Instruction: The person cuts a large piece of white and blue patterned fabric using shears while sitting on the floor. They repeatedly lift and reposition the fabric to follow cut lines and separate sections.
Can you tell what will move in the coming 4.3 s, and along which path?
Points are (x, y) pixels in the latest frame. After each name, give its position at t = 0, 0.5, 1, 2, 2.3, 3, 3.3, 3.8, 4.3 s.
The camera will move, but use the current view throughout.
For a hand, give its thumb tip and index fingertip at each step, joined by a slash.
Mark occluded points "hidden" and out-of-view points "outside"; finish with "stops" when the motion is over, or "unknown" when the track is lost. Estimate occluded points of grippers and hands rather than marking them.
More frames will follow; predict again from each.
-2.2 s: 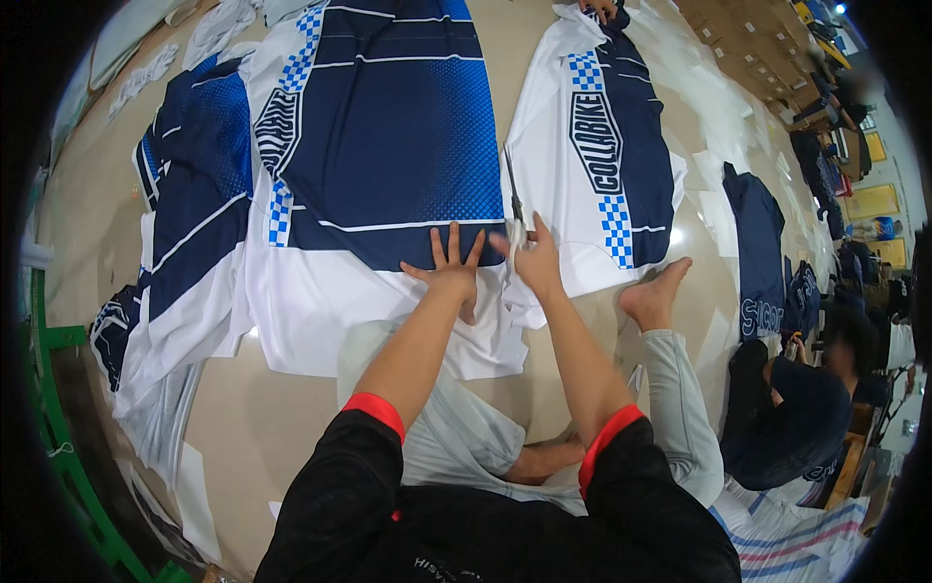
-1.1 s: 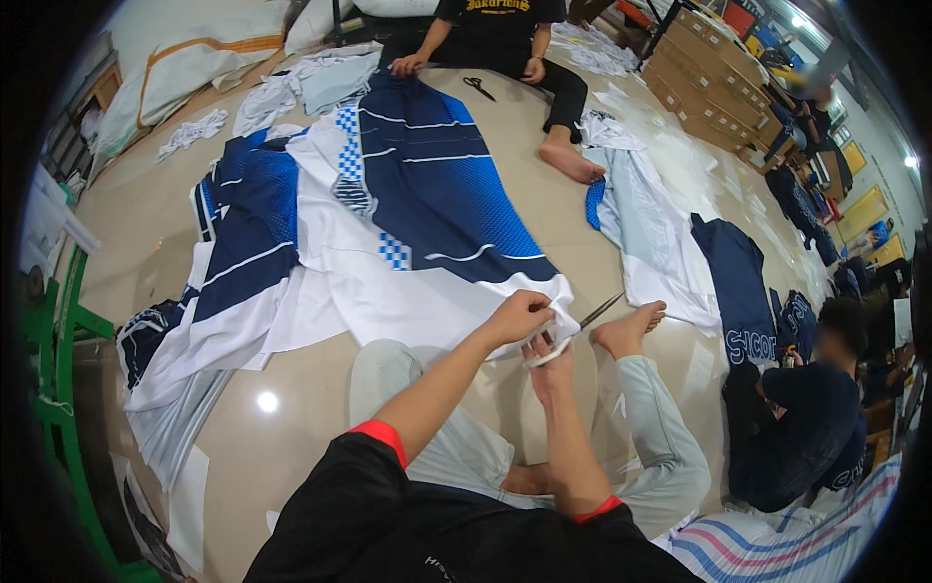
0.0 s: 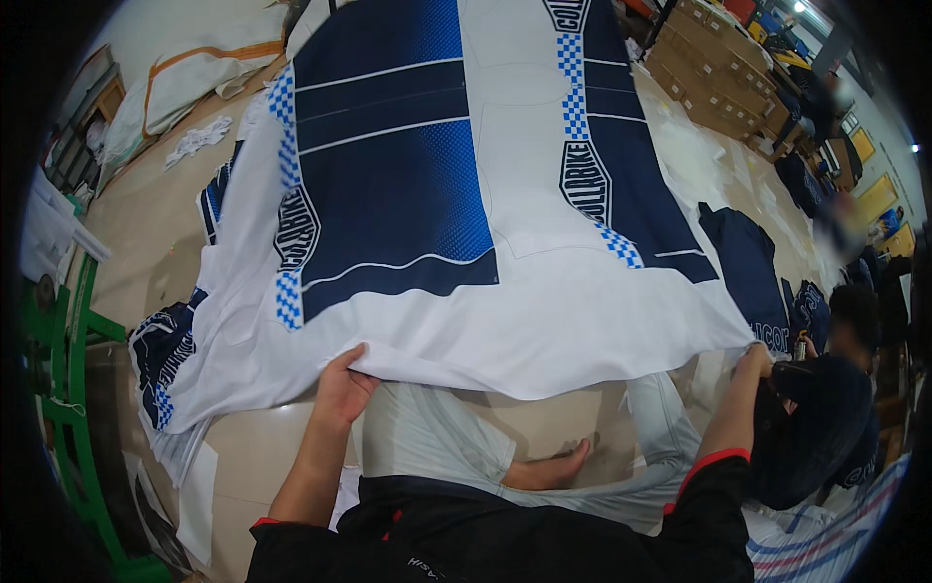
white-handled shears: (687, 320) (684, 341) (549, 440) (524, 401) (522, 380) (522, 366) (525, 367) (535, 379) (587, 383)
large white and blue printed fabric sheet: (437, 204) (458, 242) (458, 260) (446, 265) (447, 270) (440, 271) (440, 273) (440, 270) (443, 265)
left hand: (359, 345)/(369, 338) (505, 426)/(511, 388) (496, 392)/(503, 388) (495, 404)/(501, 401) (495, 410)/(501, 407) (489, 414)/(499, 410) (487, 414)/(499, 411) (485, 416)/(494, 407) (502, 418)/(507, 397)
right hand: (760, 342)/(761, 361) (681, 332)/(685, 334) (558, 440)/(542, 463) (519, 414)/(519, 401) (516, 393)/(519, 386) (519, 381)/(523, 373) (521, 383)/(526, 373) (530, 404)/(545, 374) (574, 410)/(599, 383)

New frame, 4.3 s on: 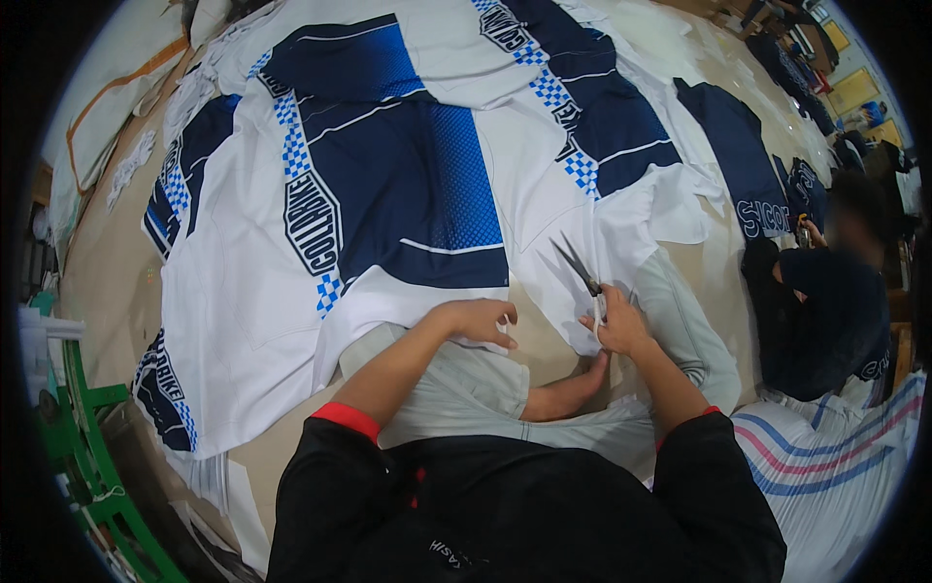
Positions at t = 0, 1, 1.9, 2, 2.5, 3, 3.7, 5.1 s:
white-handled shears: (591, 287) (546, 263) (560, 289) (551, 326) (540, 335) (535, 322) (522, 316) (504, 282)
left hand: (508, 346)/(509, 320) (466, 287)/(456, 212) (476, 294)/(458, 214) (474, 288)/(479, 207) (464, 295)/(476, 211) (470, 297)/(461, 213) unknown
right hand: (583, 319)/(603, 284) (531, 295)/(562, 252) (550, 307)/(565, 286) (549, 343)/(555, 321) (540, 356)/(545, 329) (536, 345)/(536, 324) (520, 340)/(526, 316) (498, 302)/(509, 286)

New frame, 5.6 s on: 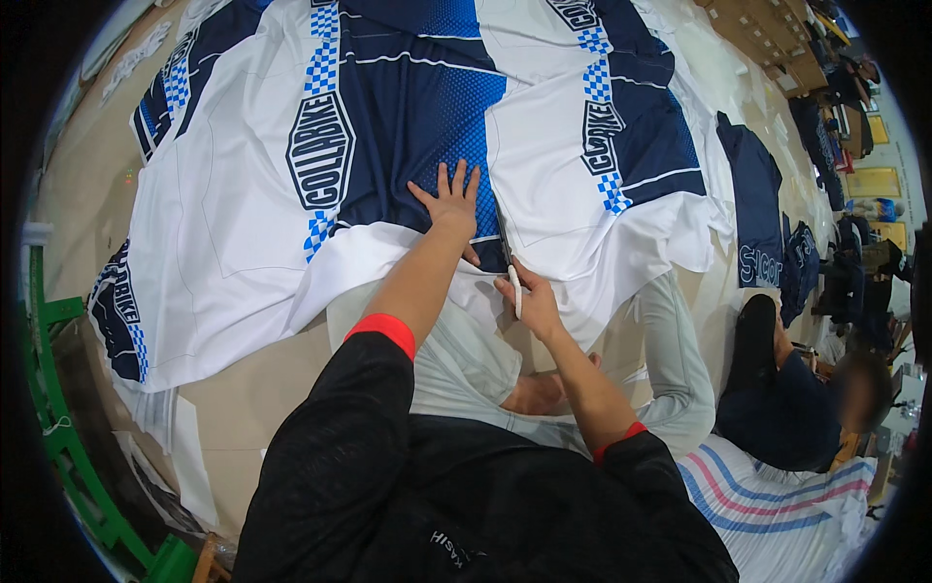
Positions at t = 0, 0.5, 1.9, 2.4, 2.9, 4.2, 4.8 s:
white-handled shears: (510, 259) (506, 244) (498, 207) (497, 200) (498, 179) (513, 190) (507, 161)
large white and blue printed fabric sheet: (400, 150) (392, 148) (387, 144) (385, 145) hidden (391, 140) (380, 148)
right hand: (496, 281)/(511, 256) (494, 255)/(505, 240) (489, 216)/(494, 212) (485, 204)/(493, 200) (485, 182)/(489, 185) (509, 199)/(511, 196) (498, 165)/(505, 167)

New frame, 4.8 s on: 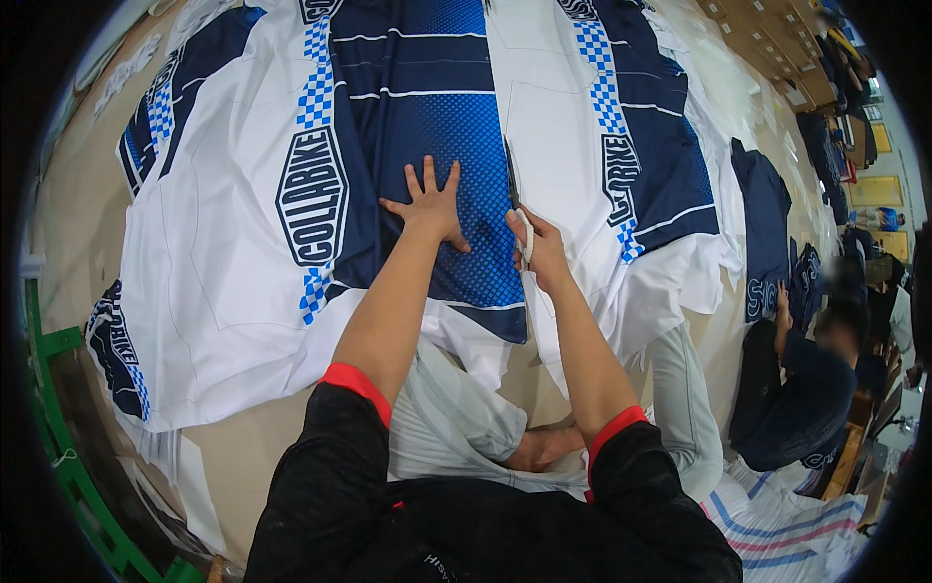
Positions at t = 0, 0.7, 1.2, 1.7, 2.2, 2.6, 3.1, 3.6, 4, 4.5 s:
white-handled shears: (515, 206) (516, 186) (513, 173) (510, 157) (510, 129) (508, 115) (509, 113) (565, 308) (544, 321) (611, 284)
large white and blue printed fabric sheet: (379, 189) (378, 187) (377, 189) (375, 188) (373, 187) (371, 188) (368, 189) (353, 186) (326, 183) (310, 178)
left hand: (466, 252)/(455, 165) (463, 251)/(473, 170) (473, 255)/(478, 180) (485, 252)/(477, 200) (487, 253)/(478, 205) unknown
right hand: (507, 214)/(513, 210) (510, 192)/(509, 194) (507, 180)/(507, 184) (496, 162)/(507, 164) (497, 131)/(503, 143) (500, 118)/(502, 134) (505, 118)/(505, 136) (553, 339)/(556, 320) (525, 364)/(554, 330) (601, 307)/(620, 281)

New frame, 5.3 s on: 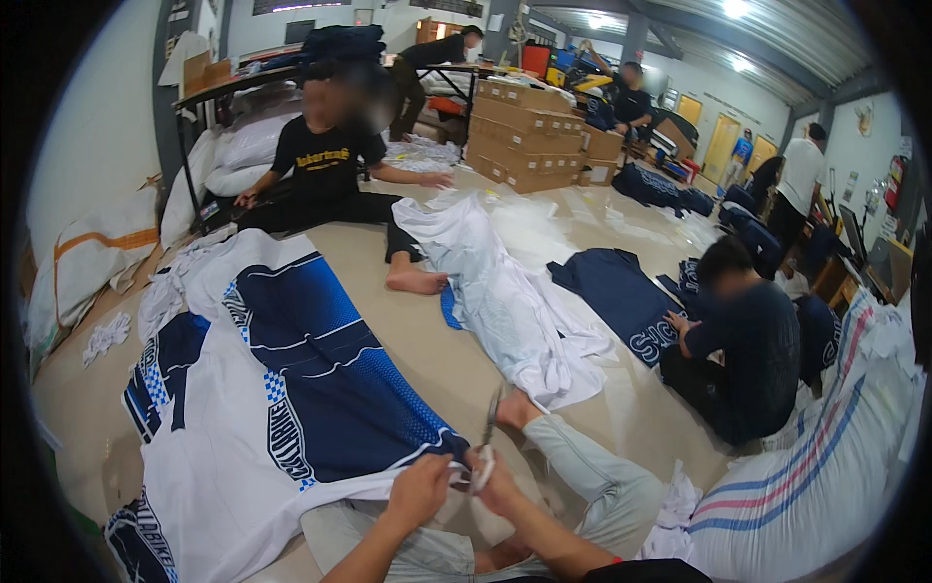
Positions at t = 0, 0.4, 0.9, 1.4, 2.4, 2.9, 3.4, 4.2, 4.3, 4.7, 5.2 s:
white-handled shears: (485, 442) (521, 373) (637, 309) (613, 311) (558, 316) (571, 302) (592, 308) (693, 344) (690, 346) (555, 537) (525, 572)
large white and blue printed fabric sheet: (277, 401) (284, 415) (329, 395) (358, 456) (335, 462) (337, 455) (342, 447) (381, 461) (386, 466) (383, 482) (384, 491)
left hand: (447, 474)/(446, 461) (316, 487)/(348, 472) (193, 513)/(197, 497) outside outside outside outside (511, 546)/(519, 530) (528, 548)/(534, 536) (477, 581)/(479, 569) (491, 577)/(498, 569)
right hand: (466, 456)/(479, 442) (485, 394)/(504, 373) (620, 309)/(626, 303) (611, 315)/(611, 319) (538, 321)/(549, 307) (547, 313)/(558, 302) (569, 314)/(578, 307) (695, 336)/(711, 347) (681, 338)/(698, 345) (585, 538)/(562, 529) (544, 575)/(529, 575)

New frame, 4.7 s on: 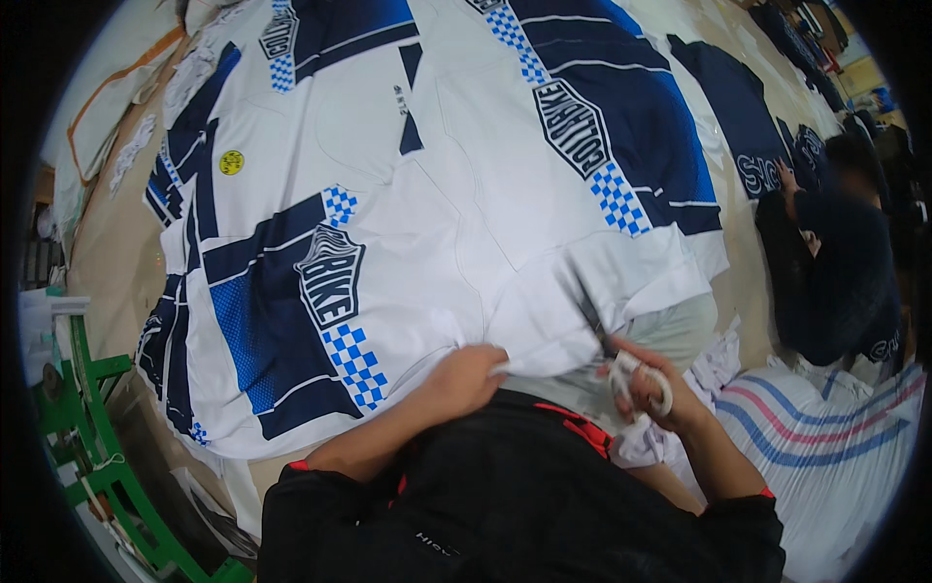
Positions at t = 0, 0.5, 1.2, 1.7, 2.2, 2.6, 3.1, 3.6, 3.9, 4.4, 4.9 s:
white-handled shears: (609, 347) (560, 380) (545, 371) (538, 342) (531, 308) (508, 271) (494, 247) (497, 246) (524, 245) (517, 251) (490, 228)
left hand: (501, 372)/(508, 356) (519, 373)/(530, 365) (522, 413)/(534, 405) (525, 438)/(541, 434) (520, 446)/(536, 440) (519, 447)/(534, 440) (517, 443)/(533, 436) (487, 339)/(494, 316) (442, 257)/(443, 224) (461, 259)/(462, 229) (553, 253)/(539, 245)
right hand: (646, 368)/(617, 337) (582, 397)/(561, 382) (558, 379)/(550, 403) (545, 345)/(542, 367) (535, 309)/(529, 325) (501, 282)/(508, 278) (488, 257)/(496, 262) (488, 261)/(497, 244) (520, 279)/(527, 243) (509, 265)/(516, 254) (499, 274)/(507, 256)

